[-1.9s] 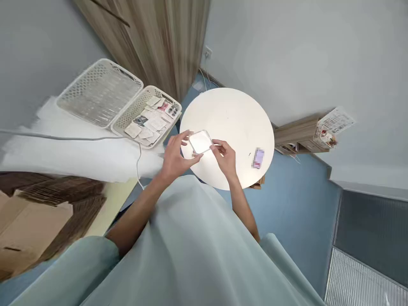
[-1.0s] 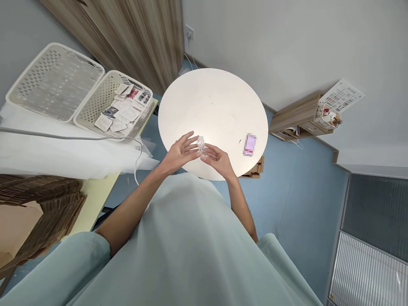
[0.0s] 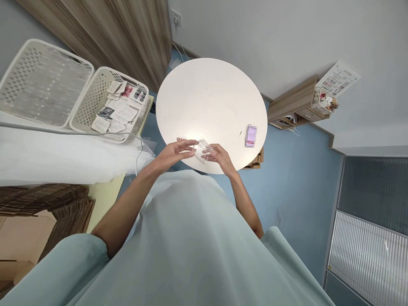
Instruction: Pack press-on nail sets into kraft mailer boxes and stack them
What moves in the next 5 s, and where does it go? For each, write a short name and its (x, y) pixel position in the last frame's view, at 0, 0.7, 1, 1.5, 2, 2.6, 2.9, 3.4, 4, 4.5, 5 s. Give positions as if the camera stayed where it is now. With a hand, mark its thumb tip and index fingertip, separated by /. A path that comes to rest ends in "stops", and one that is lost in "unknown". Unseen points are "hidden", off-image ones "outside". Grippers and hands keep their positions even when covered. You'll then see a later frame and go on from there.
clear plastic hinged case: (202, 150) (198, 146) (182, 145) (135, 148) (130, 145) (195, 142) (212, 144) (218, 144) (212, 141) (196, 143) (195, 146)
pink press-on nail set: hidden hidden hidden (183, 141) (185, 143) (217, 139) (212, 145) (214, 149) (209, 150) (197, 153) (197, 147)
left hand: (198, 153)/(199, 143) (191, 156)/(186, 132) (180, 155)/(172, 133) (140, 158)/(130, 141) (135, 156)/(132, 141) (191, 149)/(190, 136) (204, 150)/(204, 137) (210, 150)/(209, 136) (204, 148)/(203, 134) (190, 151)/(191, 137) (185, 135)/(192, 135)
right hand: (210, 150)/(206, 148) (204, 137)/(204, 146) (191, 135)/(191, 144) (183, 144)/(185, 137) (187, 144)/(189, 141) (219, 139)/(224, 138) (215, 146)/(219, 142) (218, 149)/(217, 144) (220, 135)/(221, 135) (206, 120)/(206, 128) (204, 150)/(204, 147)

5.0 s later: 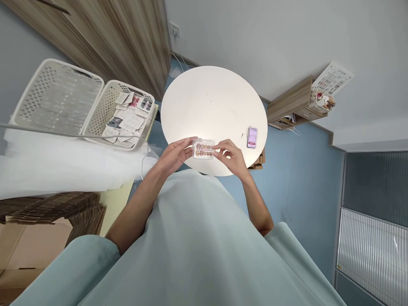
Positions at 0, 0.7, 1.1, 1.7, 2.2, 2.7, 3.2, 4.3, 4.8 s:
clear plastic hinged case: (204, 149) (206, 149) (201, 146) (185, 147) (186, 151) stops
pink press-on nail set: (204, 150) (206, 148) (201, 147) (185, 147) (186, 151) hidden hidden hidden (183, 151)
white foam wrap sheet: (73, 162) (73, 162) (73, 162) (73, 162) (73, 162) (73, 162) (73, 162) (78, 154) (131, 132)
left hand: (193, 139)/(198, 139) (201, 147)/(201, 137) (198, 153)/(193, 146) (182, 151)/(178, 148) (182, 156)/(181, 154) (177, 155)/(177, 150) (105, 165)/(97, 157) (94, 169)/(101, 163) (95, 150)/(85, 146)
right hand: (212, 152)/(211, 150) (212, 154)/(213, 157) (206, 152)/(208, 154) (189, 151)/(190, 153) (189, 156)/(190, 156) (186, 157)/(187, 155) (143, 160)/(143, 158) (72, 154)/(90, 145) (111, 144)/(124, 142)

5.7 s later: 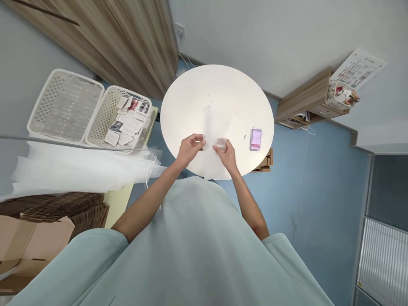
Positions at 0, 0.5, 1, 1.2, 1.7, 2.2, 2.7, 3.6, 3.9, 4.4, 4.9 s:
clear plastic hinged case: (182, 153) (182, 153) hidden hidden hidden (185, 154) (207, 158) (204, 159) hidden hidden hidden
pink press-on nail set: (182, 154) (182, 154) hidden hidden hidden (185, 155) (207, 158) (204, 159) hidden hidden hidden
white foam wrap sheet: (215, 139) (213, 142) (208, 142) (208, 143) (208, 146) (209, 149) (211, 152) (207, 148) stops
left hand: (209, 142)/(205, 139) (214, 142)/(212, 146) (200, 139)/(195, 139) (201, 144)/(196, 140) (194, 145)/(190, 140) (183, 161)/(186, 151) (205, 165)/(207, 154) (200, 160)/(200, 153) (200, 160)/(200, 159) stops
right hand: (214, 144)/(216, 141) (214, 145)/(213, 144) (220, 142)/(221, 144) (221, 140)/(221, 143) (218, 140)/(219, 143) (221, 143)/(225, 142) (226, 158)/(230, 156) (206, 161)/(206, 164) (202, 163)/(201, 165) (211, 158)/(212, 160) (209, 157)/(211, 159)

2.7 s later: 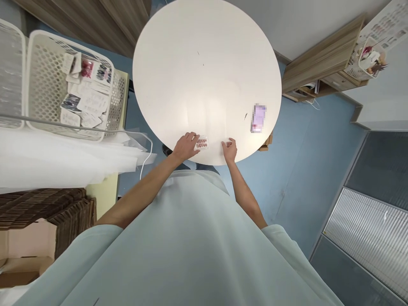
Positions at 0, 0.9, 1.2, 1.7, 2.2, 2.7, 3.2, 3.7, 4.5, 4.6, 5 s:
white foam wrap sheet: (205, 132) (201, 129) (198, 130) (199, 130) (198, 129) (199, 128) (198, 126) (195, 130) (194, 123) (194, 122) (193, 119)
left hand: (199, 150)/(201, 137) (193, 144)/(192, 135) (193, 144)/(193, 142) (193, 144)/(194, 145) (194, 144)/(193, 145) (204, 153)/(207, 139) (197, 153)/(203, 140) (197, 153)/(201, 143) (190, 135)/(190, 136) (191, 135)/(190, 135) (197, 137)/(198, 123)
right hand: (223, 141)/(227, 138) (200, 146)/(200, 149) (195, 148)/(195, 150) (206, 142)/(207, 144) (204, 141)/(206, 142) (205, 141)/(206, 143) (204, 141)/(207, 142) (211, 149)/(202, 140) (202, 132)/(204, 131) (203, 132)/(205, 130) (199, 132)/(195, 125)

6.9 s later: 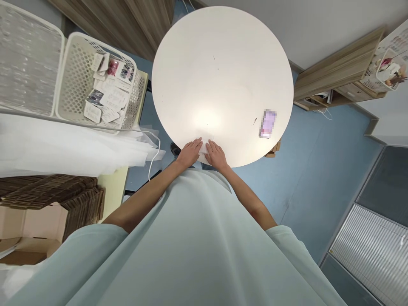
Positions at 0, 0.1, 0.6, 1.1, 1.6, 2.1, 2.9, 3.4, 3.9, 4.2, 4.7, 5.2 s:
white foam wrap sheet: (204, 144) (204, 145) (206, 138) (208, 130) (203, 132) (182, 129) (181, 132) stops
kraft mailer box: (29, 229) (29, 229) (29, 229) (29, 229) (29, 229) (29, 229) (29, 229) (29, 229) (29, 229) outside outside outside
left hand: (198, 155)/(204, 142) (197, 154)/(204, 142) (201, 139)/(205, 140) (207, 131)/(204, 122) (200, 139)/(196, 135) (176, 136)/(176, 131) (189, 154)/(193, 148) (173, 162)/(177, 154) (64, 220)/(55, 213) (71, 222)/(75, 214) (65, 216)/(74, 211) (64, 227)/(77, 214)
right hand: (206, 153)/(205, 144) (206, 153)/(204, 144) (208, 142)/(207, 140) (215, 132)/(212, 125) (208, 139)/(211, 135) (183, 137)/(187, 135) (210, 155)/(209, 154) (197, 162)/(197, 161) (128, 200)/(131, 198) (89, 213)/(93, 210) (81, 221)/(76, 216) (94, 211)/(93, 213)

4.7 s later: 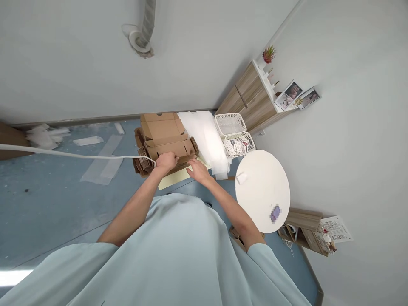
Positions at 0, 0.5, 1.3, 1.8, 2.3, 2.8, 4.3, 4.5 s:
kraft mailer box: (167, 139) (167, 139) (236, 144) (276, 181) (265, 194) (259, 195) stops
left hand: (177, 159)/(176, 160) (177, 163)/(181, 164) (222, 163)/(237, 160) (256, 193)/(266, 195) (251, 201)/(255, 205) (243, 197)/(246, 196) (246, 190)/(245, 187) (248, 192)/(246, 190)
right hand: (187, 169)/(185, 164) (188, 170)/(186, 171) (258, 158)/(259, 159) (284, 202)/(282, 205) (270, 209)/(270, 213) (266, 209)/(265, 208) (250, 205)/(259, 198) (250, 205)/(259, 198)

